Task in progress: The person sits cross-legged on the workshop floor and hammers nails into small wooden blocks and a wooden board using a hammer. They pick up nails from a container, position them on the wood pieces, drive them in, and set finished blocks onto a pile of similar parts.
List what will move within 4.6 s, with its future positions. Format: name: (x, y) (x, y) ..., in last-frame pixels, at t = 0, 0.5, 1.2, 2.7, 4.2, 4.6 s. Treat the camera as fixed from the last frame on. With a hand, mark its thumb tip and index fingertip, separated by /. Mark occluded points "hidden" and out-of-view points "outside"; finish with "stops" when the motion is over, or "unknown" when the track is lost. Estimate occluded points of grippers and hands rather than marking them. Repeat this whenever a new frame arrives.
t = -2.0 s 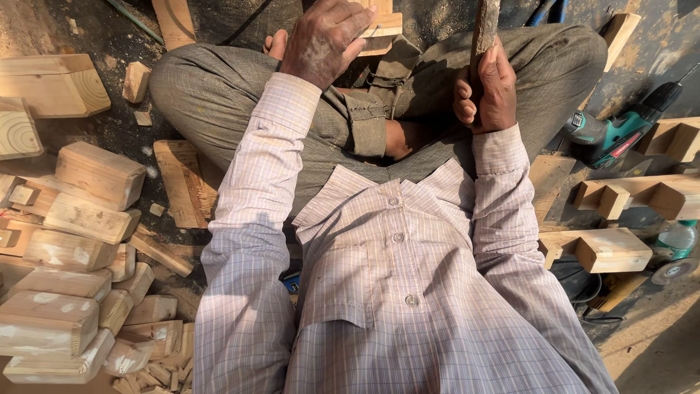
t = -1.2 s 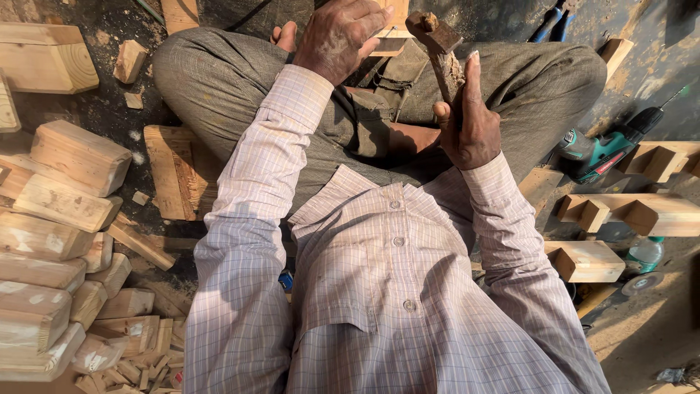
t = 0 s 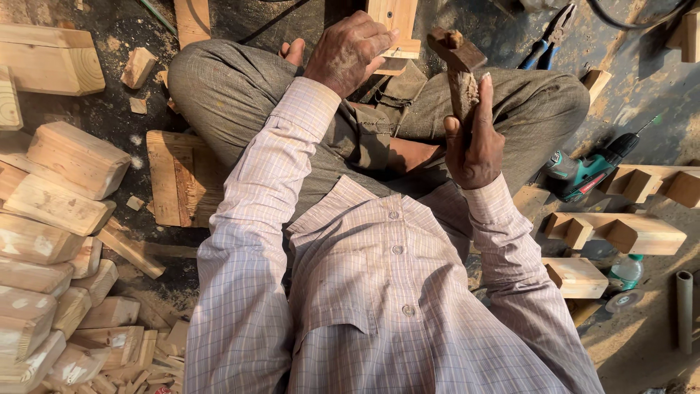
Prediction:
wooden-handled hammer: (462, 79) (486, 84) (516, 64) (462, 76) (523, 59) (551, 35)
wooden board with attached blocks: (394, 20) (399, 19) (401, 26) (410, 17) outside outside
left hand: (379, 59)/(392, 33) (384, 61)/(397, 35) (359, 59)/(374, 16) (389, 55)/(403, 29) (398, 26)/outside outside
right hand: (451, 117)/(491, 85) (471, 122)/(511, 87) (498, 99)/(522, 69) (457, 116)/(494, 83) (508, 95)/(546, 58) (523, 79)/(563, 33)

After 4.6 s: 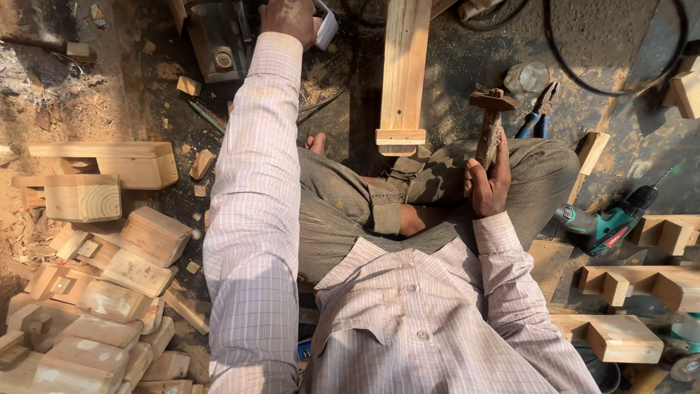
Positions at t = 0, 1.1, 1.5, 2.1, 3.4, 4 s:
wooden board with attached blocks: (405, 68) (405, 68) (405, 68) (405, 68) (401, 105) (403, 109)
left hand: (322, 16)/(312, 8) (316, 13)/(314, 7) (308, 2)/outside (396, 138)/(400, 132) (378, 153)/(389, 132) (377, 148)/(389, 130)
right hand: (474, 163)/(500, 127) (480, 155)/(500, 122) (479, 157)/(500, 124) (480, 166)/(502, 134) (470, 169)/(490, 139) (471, 169)/(490, 137)

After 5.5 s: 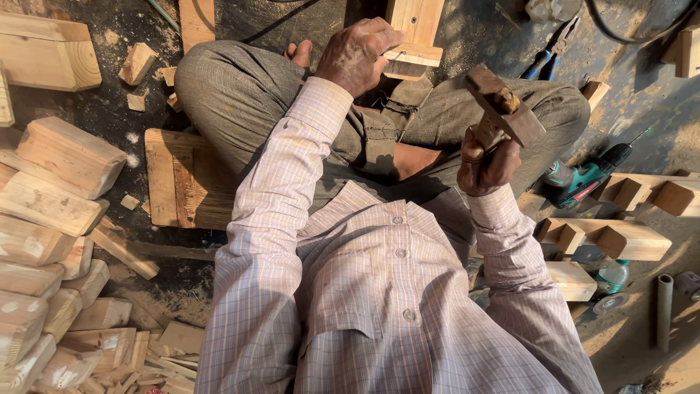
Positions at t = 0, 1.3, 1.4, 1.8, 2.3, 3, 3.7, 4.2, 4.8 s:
wooden-handled hammer: (494, 118) (461, 84) (500, 118) (433, 85) (440, 86) (476, 86) (473, 96) (471, 103) (471, 103)
wooden board with attached blocks: (413, 26) (427, 4) (426, 16) (430, 5) (435, 1) (441, 12) (459, 110) (429, 136) (431, 141)
left hand: (382, 59)/(399, 38) (387, 60)/(405, 39) (387, 62)/(407, 41) (387, 59)/(409, 39) (392, 58)/(410, 40) (445, 66)/(429, 40) (412, 67)/(431, 78) (382, 93)/(377, 46) (439, 221)/(475, 165)
right hand: (470, 137)/(517, 106) (453, 123)/(488, 89) (481, 145)/(533, 129) (441, 128)/(466, 89) (443, 125)/(476, 85) (476, 113)/(505, 81) (432, 170)/(553, 109) (406, 190)/(472, 116) (409, 191)/(471, 111)

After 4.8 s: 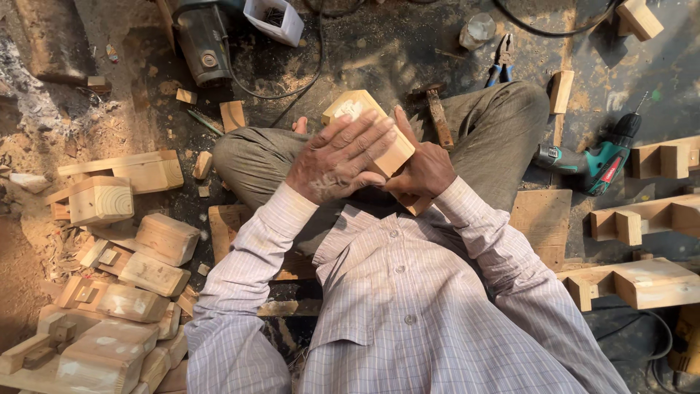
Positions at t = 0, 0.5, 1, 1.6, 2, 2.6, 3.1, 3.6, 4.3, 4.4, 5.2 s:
wooden board with attached blocks: (374, 134) (395, 123) (524, 92) outside outside outside stops
wooden board with blocks and white patches: hidden hidden hidden hidden hidden hidden hidden (60, 369) (60, 369) (70, 365) (131, 199)
left hand: (383, 183)/(387, 128) (396, 149)/(362, 88) (572, 108)/(518, 25) (500, 134)/(506, 104) (507, 131)/(508, 101) (504, 139)/(510, 108) (512, 143)/(520, 112) (382, 172)/(378, 156) (129, 300)/(72, 355) (118, 322)/(65, 385) (197, 246)/(188, 200)
right hand: (382, 184)/(406, 107) (404, 176)/(457, 92) (500, 142)/(528, 112) outside outside (570, 78)/(652, 33) (588, 85)/(662, 71) (481, 61)/(513, 27) (443, 69)/(461, 26) (444, 70)/(463, 25) (406, 102)/(416, 62)

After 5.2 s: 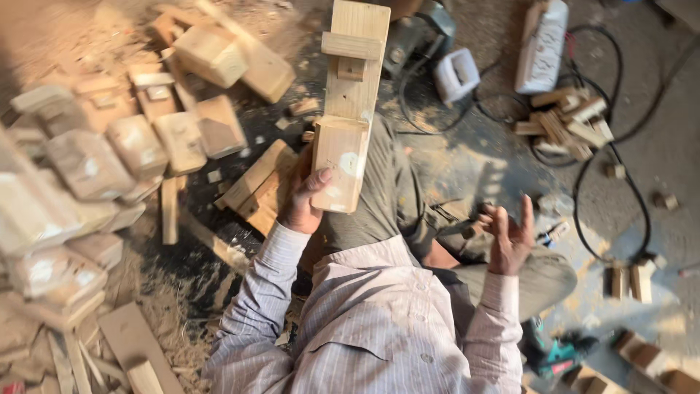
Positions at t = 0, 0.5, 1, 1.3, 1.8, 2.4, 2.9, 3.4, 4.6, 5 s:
wooden board with blocks and white patches: (350, 107) (510, 205) (588, 244) (589, 256) (561, 206) (490, 139) (482, 144) stops
small wooden block: hidden hidden hidden hidden hidden hidden hidden (593, 119) (489, 206) (440, 194)
left hand: (327, 176)/(327, 135) (436, 219)/(439, 217) (485, 157)/(457, 126) (508, 165)/(510, 183) (465, 145)/(461, 154) (469, 166)/(458, 160) (455, 184)/(447, 156) (453, 169)/(443, 146) (468, 217)/(479, 181) (440, 198)/(442, 190)
right hand: (502, 213)/(526, 195) (508, 234)/(499, 212) (564, 265)/(587, 246) (570, 284)/(578, 262) (530, 212)/(581, 217) (456, 154)/(514, 155) (530, 163)/(570, 163) (557, 124)/(619, 100) (496, 223)/(558, 188) (552, 211)/(582, 204)

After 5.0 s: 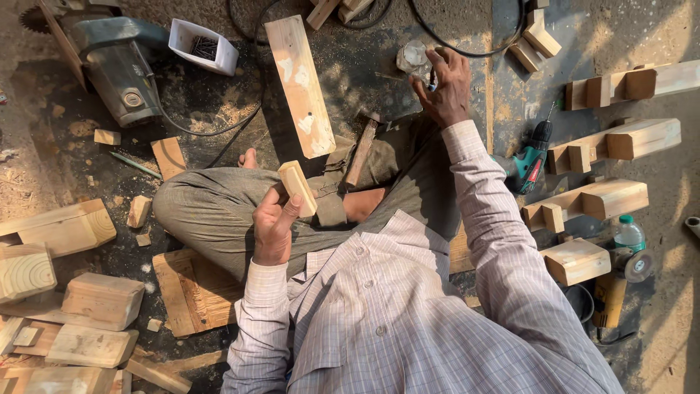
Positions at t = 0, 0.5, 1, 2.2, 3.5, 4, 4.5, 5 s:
small wooden block: (297, 188) (300, 183) (296, 185) (331, 195) (332, 211) (325, 206) (315, 192) (314, 183)
left hand: (298, 197)/(299, 179) (298, 190)/(277, 161) (292, 192)/(273, 160) (315, 202)/(317, 156) (314, 219)/(321, 171) (306, 213)/(316, 166) (298, 195)/(305, 158) (299, 185)/(304, 152)
right hand: (411, 75)/(427, 44) (397, 65)/(404, 43) (406, 66)/(417, 44) (356, 202)/(337, 183) (353, 228)/(334, 200) (384, 177)/(385, 142) (403, 68)/(407, 44) (403, 65)/(414, 43)

